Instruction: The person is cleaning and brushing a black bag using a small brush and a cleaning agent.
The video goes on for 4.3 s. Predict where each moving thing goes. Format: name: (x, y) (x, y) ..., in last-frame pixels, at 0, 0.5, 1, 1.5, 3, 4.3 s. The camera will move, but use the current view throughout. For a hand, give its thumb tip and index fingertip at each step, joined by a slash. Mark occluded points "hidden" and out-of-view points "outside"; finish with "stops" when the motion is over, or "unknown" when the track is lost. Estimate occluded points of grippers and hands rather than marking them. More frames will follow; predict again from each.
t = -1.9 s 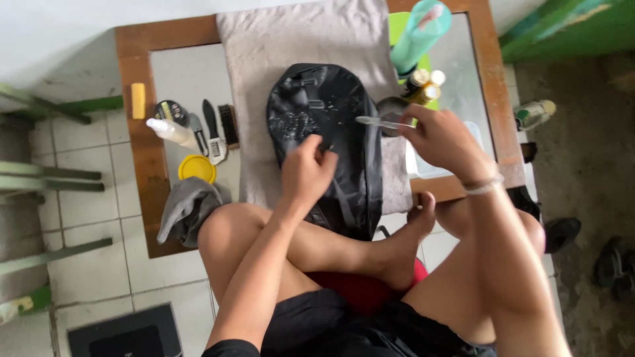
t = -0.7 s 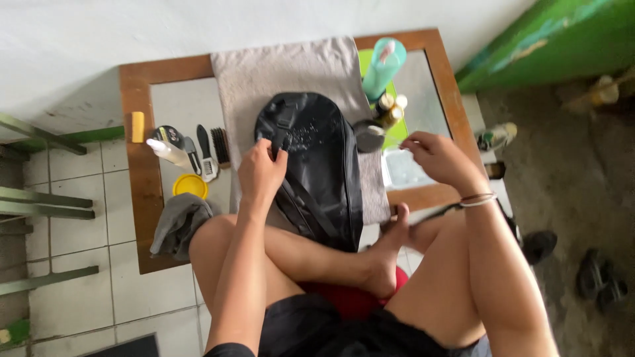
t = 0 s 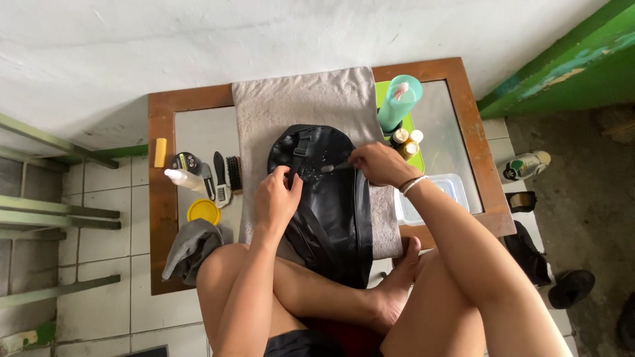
small toothbrush: (341, 167) (348, 168) (360, 156) (362, 161) (352, 168) (334, 174)
right hand: (358, 163)/(352, 165) (361, 166)/(359, 166) (373, 152)/(369, 153) (377, 155)/(373, 158) (362, 166)/(364, 165) (344, 170)/(350, 172)

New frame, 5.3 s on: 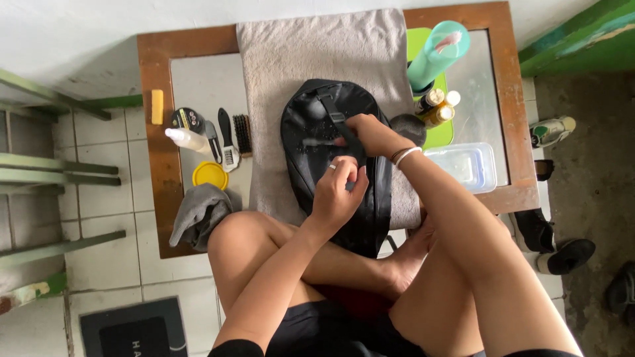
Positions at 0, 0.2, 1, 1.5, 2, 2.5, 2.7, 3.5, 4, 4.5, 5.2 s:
small toothbrush: (325, 143) (321, 138) (313, 144) (309, 143) (308, 157) (308, 145) (304, 144) (308, 154) (313, 147) (322, 140) (332, 141)
right hand: (342, 145)/(346, 144) (334, 144)/(344, 144) (315, 148)/(326, 151) (315, 146)/(329, 151) (320, 160)/(333, 165) (317, 150)/(329, 153) (314, 149)/(328, 154) (320, 157)/(333, 161) (322, 148)/(334, 152) (329, 143)/(349, 148) (351, 140)/(356, 142)

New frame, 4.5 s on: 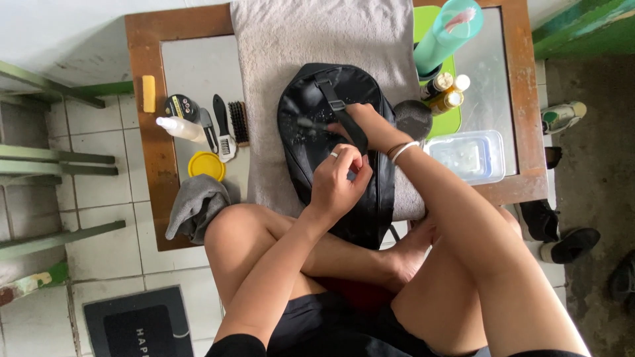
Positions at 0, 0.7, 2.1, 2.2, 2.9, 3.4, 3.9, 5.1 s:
small toothbrush: (321, 126) (332, 127) (354, 115) (354, 121) (382, 107) (385, 119) (386, 95) (359, 129)
left hand: (363, 155)/(356, 170) (365, 155)/(357, 172) (339, 154)/(333, 150) (336, 142)/(321, 138) (308, 141)/(298, 127) (308, 142)/(297, 129) (305, 145)/(295, 133) (308, 184)/(294, 175)
right hand: (329, 128)/(350, 134) (352, 126)/(357, 127) (361, 115)/(378, 116) (364, 120)/(380, 120) (391, 106)/(401, 106) (393, 117)/(401, 115) (398, 98)/(408, 97) (321, 159)/(313, 159)

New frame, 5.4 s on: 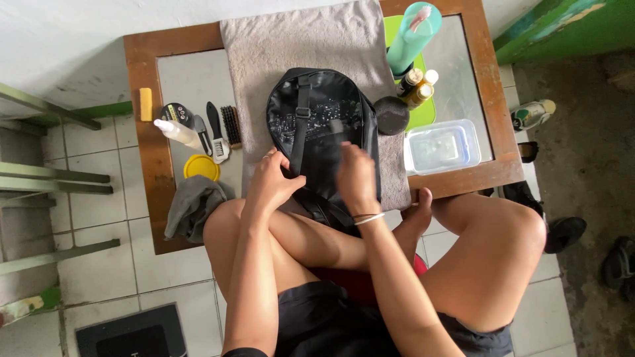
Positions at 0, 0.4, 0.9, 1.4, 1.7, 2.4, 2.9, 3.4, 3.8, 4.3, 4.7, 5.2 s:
small toothbrush: (342, 140) (373, 144) (416, 150) (456, 153) (434, 157) (430, 163) (360, 133) (341, 143) (317, 153) (312, 145) (296, 150) (298, 157)
left hand: (303, 181)/(289, 175) (302, 188)/(290, 178) (301, 172)/(288, 171) (299, 168)/(290, 168) (299, 166)/(289, 166) (299, 162)/(288, 161) (304, 162)/(292, 162) (306, 162)/(293, 162) (308, 166)/(294, 165) (313, 174)/(298, 169) (331, 172)/(316, 180) (332, 170)/(320, 179)
right hand: (344, 153)/(339, 150) (313, 160)/(308, 161) (422, 159)/(418, 143) (461, 163)/(459, 160) (439, 166)/(435, 165) (434, 169)/(431, 169) (370, 153)/(366, 141) (348, 161)/(342, 154) (326, 163)/(319, 164) (318, 162)/(314, 159) (309, 174)/(317, 173) (313, 179)/(324, 182)

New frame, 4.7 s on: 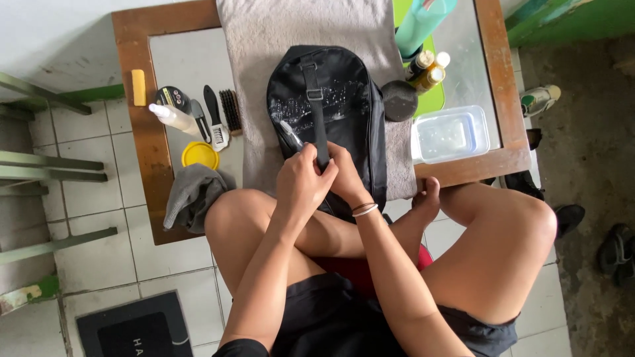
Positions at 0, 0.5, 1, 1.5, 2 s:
left hand: (334, 164)/(318, 171) (334, 161)/(322, 171) (335, 161)/(324, 170) (338, 161)/(325, 171) (342, 158)/(331, 160)
right hand: (310, 165)/(318, 164) (314, 170)/(325, 174) (315, 165)/(327, 174) (311, 163)/(324, 166) (327, 164)/(318, 151)

